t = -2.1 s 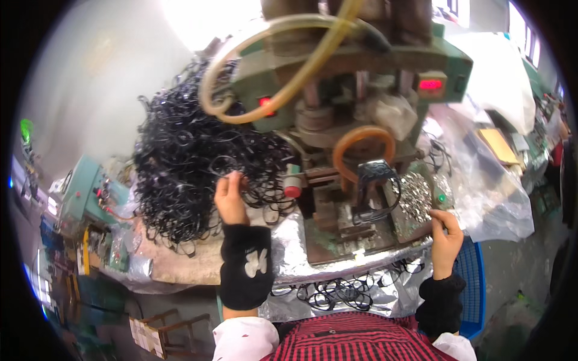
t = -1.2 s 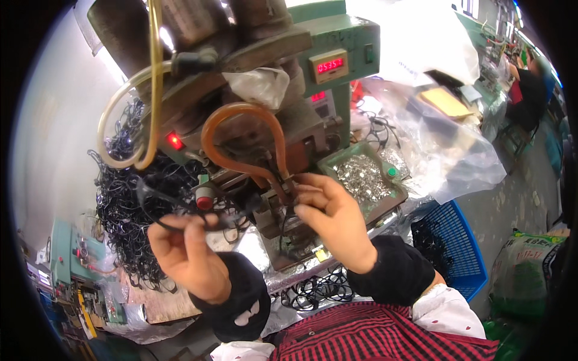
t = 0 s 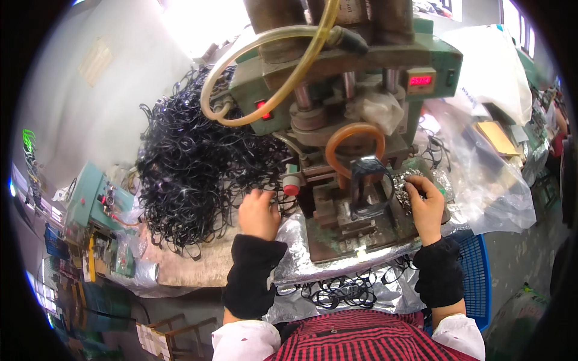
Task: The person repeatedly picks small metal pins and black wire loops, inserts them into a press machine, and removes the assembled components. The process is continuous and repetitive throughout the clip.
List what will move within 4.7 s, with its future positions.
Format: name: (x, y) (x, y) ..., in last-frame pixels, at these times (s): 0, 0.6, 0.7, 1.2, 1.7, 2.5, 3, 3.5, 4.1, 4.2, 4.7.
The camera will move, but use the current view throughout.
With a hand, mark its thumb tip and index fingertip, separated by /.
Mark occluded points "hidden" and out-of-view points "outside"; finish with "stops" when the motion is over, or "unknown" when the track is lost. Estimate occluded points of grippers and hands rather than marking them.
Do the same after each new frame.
black eyeglass frame: (371, 187) (352, 188) (347, 194) (344, 244) hidden hidden hidden hidden hidden hidden hidden
black eyeglass frame: hidden (248, 183) (255, 208) (270, 201) (346, 183) (352, 187) (344, 189) (334, 237) hidden hidden hidden
black eyeglass frame: hidden hidden hidden hidden hidden (256, 187) (245, 202) (251, 190) (353, 185) (368, 184) (368, 185)
left hand: (271, 202)/(269, 197) (255, 196)/(256, 196) (258, 210)/(257, 208) (285, 217)/(276, 210) (356, 214)/(354, 206) (272, 196)/(263, 197) (243, 195)/(239, 186) (281, 218)/(265, 203) (356, 215)/(349, 206) (357, 222)/(350, 212) (259, 185)/(260, 177)
right hand: (412, 187)/(412, 181) (378, 191)/(380, 176) (367, 198)/(371, 179) (366, 211)/(369, 181) (411, 194)/(414, 190) (429, 204)/(430, 198) (370, 196)/(375, 176) (365, 212)/(369, 177) (420, 186)/(421, 182) (418, 183)/(421, 180) (410, 187)/(409, 181)

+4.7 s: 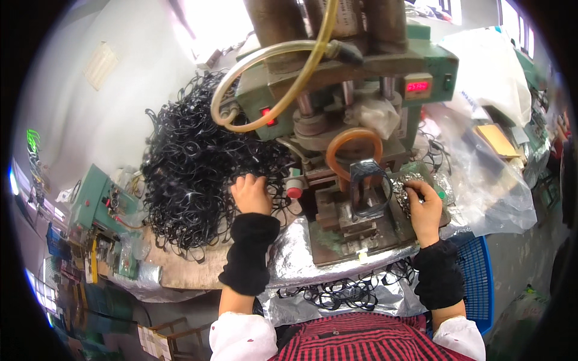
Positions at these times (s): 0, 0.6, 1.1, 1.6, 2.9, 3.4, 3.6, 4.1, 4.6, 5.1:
black eyeglass frame: (370, 189) (352, 192) (342, 230) hidden hidden hidden hidden hidden hidden hidden
black eyeglass frame: hidden (246, 187) (244, 176) (349, 185) (375, 195) (347, 194) (336, 231) hidden hidden hidden
black eyeglass frame: hidden hidden hidden hidden (238, 185) (271, 201) (256, 174) (352, 191) (362, 192) (362, 192)
left hand: (264, 189)/(264, 181) (254, 196)/(250, 195) (266, 194)/(256, 186) (356, 214)/(350, 206) (237, 193)/(241, 188) (268, 209)/(264, 208) (268, 194)/(262, 190) (357, 216)/(349, 211) (302, 223)/(294, 218) (252, 209)/(251, 208)
right hand: (411, 190)/(410, 185) (376, 200)/(380, 178) (362, 203)/(370, 175) (420, 189)/(424, 187) (445, 222)/(446, 214) (368, 202)/(377, 177) (360, 206)/(369, 177) (417, 196)/(421, 194) (419, 193)/(420, 192) (413, 192)/(412, 188)

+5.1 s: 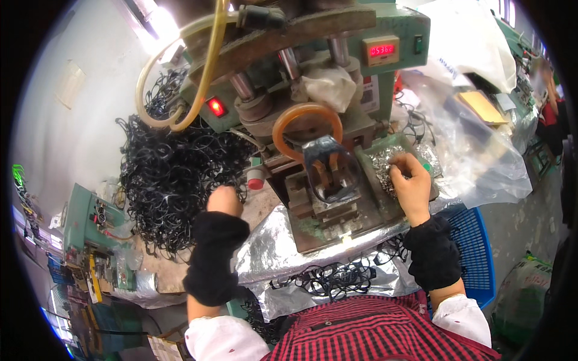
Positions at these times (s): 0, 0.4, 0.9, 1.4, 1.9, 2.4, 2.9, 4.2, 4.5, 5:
black eyeglass frame: (331, 171) (331, 171) (316, 191) hidden hidden hidden hidden hidden hidden hidden
black eyeglass frame: hidden (217, 180) (229, 196) (321, 173) (335, 169) (356, 171) (356, 171) hidden hidden hidden
black eyeglass frame: hidden hidden hidden hidden hidden (232, 193) (272, 200) (316, 170) (328, 163) (356, 168)
left hand: (232, 201)/(232, 200) (221, 185)/(217, 182) (235, 208)/(222, 203) (324, 202)/(313, 194) (335, 199)/(326, 195) (218, 195)/(212, 188) (261, 196)/(263, 180) (325, 193)/(312, 186) (328, 191)/(317, 182) (226, 202)/(238, 201)
right hand: (395, 166)/(394, 162) (393, 190)/(391, 182) (343, 181)/(350, 157) (384, 162)/(386, 152) (380, 158)/(383, 152) (410, 163)/(411, 161) (420, 188)/(417, 181) (401, 182)/(407, 178) (378, 176)/(379, 167) (395, 164)/(394, 157)

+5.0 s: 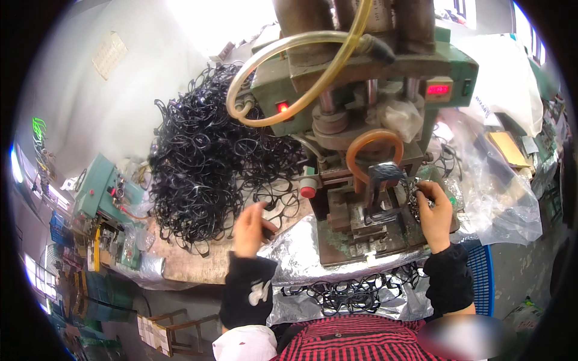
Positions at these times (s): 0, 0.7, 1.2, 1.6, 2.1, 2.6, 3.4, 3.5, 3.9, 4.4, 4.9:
black eyeglass frame: (387, 192) (378, 192) (352, 229) hidden hidden hidden hidden hidden hidden hidden hidden
black eyeglass frame: (278, 215) (287, 203) (264, 172) (357, 189) (386, 205) (395, 191) (368, 197) (366, 194) hidden hidden hidden
black eyeglass frame: hidden hidden hidden hidden hidden hidden (255, 212) (252, 200) (297, 207) (371, 190) (385, 194)
left hand: (256, 206)/(266, 206) (291, 210)/(258, 186) (279, 193)/(271, 185) (367, 220)/(362, 213) (368, 234)/(367, 221) (268, 147)/(258, 133) (247, 209)/(250, 215) (258, 210)/(255, 211) (306, 220)/(300, 217) (375, 216)/(367, 209) (264, 246)/(260, 237)
right hand: (422, 193)/(422, 186) (399, 201)/(398, 190) (377, 204)/(382, 178) (424, 204)/(427, 198) (411, 186)/(412, 181) (416, 190)/(419, 186) (383, 206)/(386, 188) (381, 204)/(386, 180) (382, 216)/(387, 184) (422, 199)/(426, 196) (434, 201)/(435, 197)

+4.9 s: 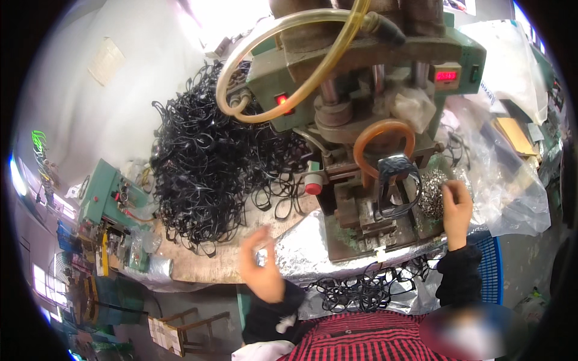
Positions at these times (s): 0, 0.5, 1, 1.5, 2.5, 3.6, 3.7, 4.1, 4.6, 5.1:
black eyeglass frame: (398, 185) (398, 185) (375, 186) (361, 248) hidden hidden hidden hidden hidden hidden
black eyeglass frame: hidden hidden (259, 194) (269, 208) (390, 185) (373, 186) (350, 194) hidden hidden hidden
black eyeglass frame: hidden hidden hidden hidden hidden (255, 194) (250, 201) (320, 196) (294, 142) (268, 204)
left hand: (270, 242)/(266, 234) (264, 177)/(263, 175) (266, 194)/(264, 201) (282, 219)/(271, 219) (244, 212)/(242, 205) (275, 210)/(269, 201) (293, 218)/(286, 206) (336, 221)/(324, 217) (309, 195)/(297, 183) (295, 218)/(284, 217)
right hand: (444, 191)/(445, 188) (444, 197)/(444, 190) (389, 197)/(394, 177) (395, 215)/(391, 188) (453, 187)/(453, 184) (391, 193)/(401, 170) (387, 195)/(397, 170) (430, 191)/(436, 175) (447, 185)/(446, 179) (384, 199)/(389, 172)

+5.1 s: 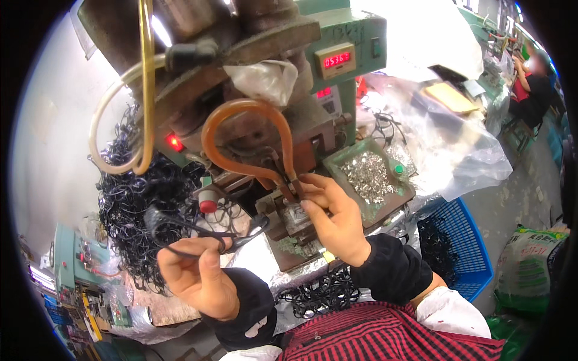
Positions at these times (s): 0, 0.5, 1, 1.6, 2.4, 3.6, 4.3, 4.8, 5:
black eyeglass frame: (206, 235) (254, 214) (289, 186) (314, 182) (292, 198) hidden hidden hidden hidden
black eyeglass frame: hidden hidden hidden hidden (219, 234) (294, 185) (307, 185) (295, 190) (293, 191)
left hand: (210, 249)/(200, 250) (259, 238)/(244, 236) (297, 218)/(287, 213) (209, 220)/(207, 218) (225, 238)/(221, 238) (302, 224)/(294, 212) (224, 231)/(231, 223) (220, 225)/(225, 228) (221, 236)/(218, 233)
right hand: (308, 204)/(306, 175) (331, 202)/(322, 175) (363, 172)/(366, 169) (376, 162)/(373, 154) (312, 201)/(313, 179) (368, 160)/(369, 154) (364, 168)/(363, 165) (323, 189)/(321, 176) (317, 199)/(319, 175)

